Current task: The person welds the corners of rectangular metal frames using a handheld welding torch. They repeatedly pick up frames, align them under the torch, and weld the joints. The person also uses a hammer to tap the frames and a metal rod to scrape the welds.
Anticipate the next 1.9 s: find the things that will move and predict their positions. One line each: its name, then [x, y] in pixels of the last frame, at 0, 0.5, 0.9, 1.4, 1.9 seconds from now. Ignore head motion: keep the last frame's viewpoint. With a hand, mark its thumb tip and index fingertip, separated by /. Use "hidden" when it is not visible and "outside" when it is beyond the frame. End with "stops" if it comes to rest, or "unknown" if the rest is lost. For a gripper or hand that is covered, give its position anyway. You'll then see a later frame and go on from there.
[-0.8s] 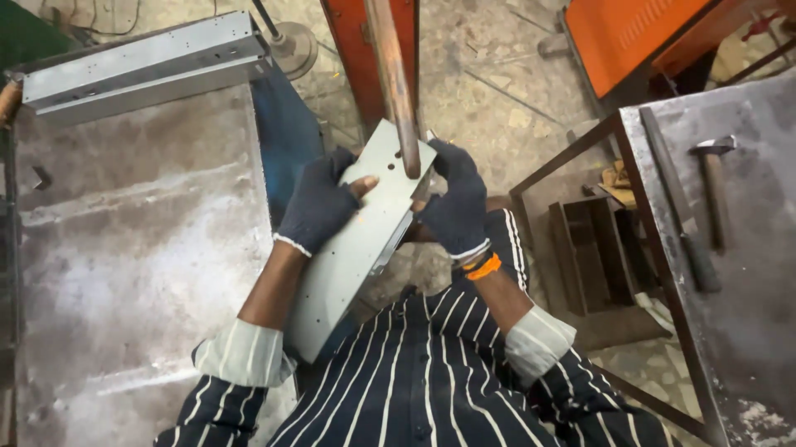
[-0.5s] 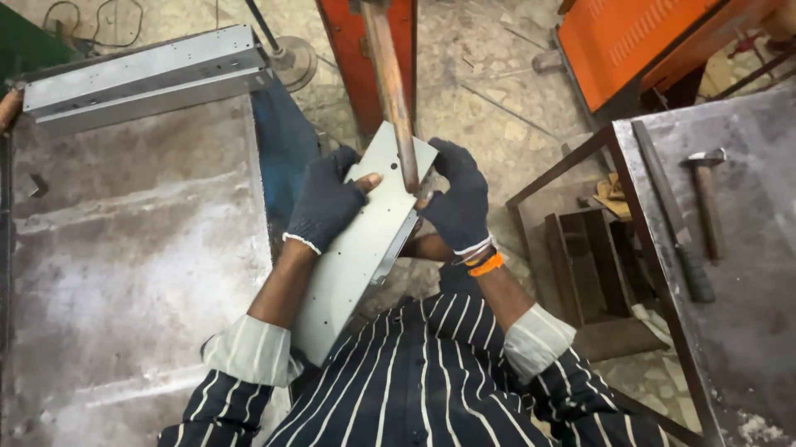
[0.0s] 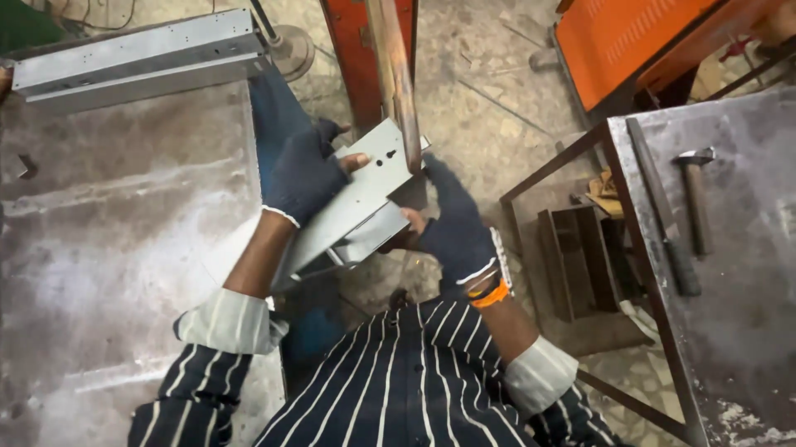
long grey sheet metal frame: [331, 214] [325, 225] [341, 254] [343, 291] [365, 312]
left hand: [367, 159]/[342, 133] [368, 169]/[334, 152] [352, 177]/[346, 176] [350, 203]/[354, 217] [380, 228]/[389, 235]
right hand: [404, 211]/[429, 157] [422, 225]/[432, 184] [431, 222]/[436, 198] [445, 249]/[449, 237] [508, 249]/[507, 238]

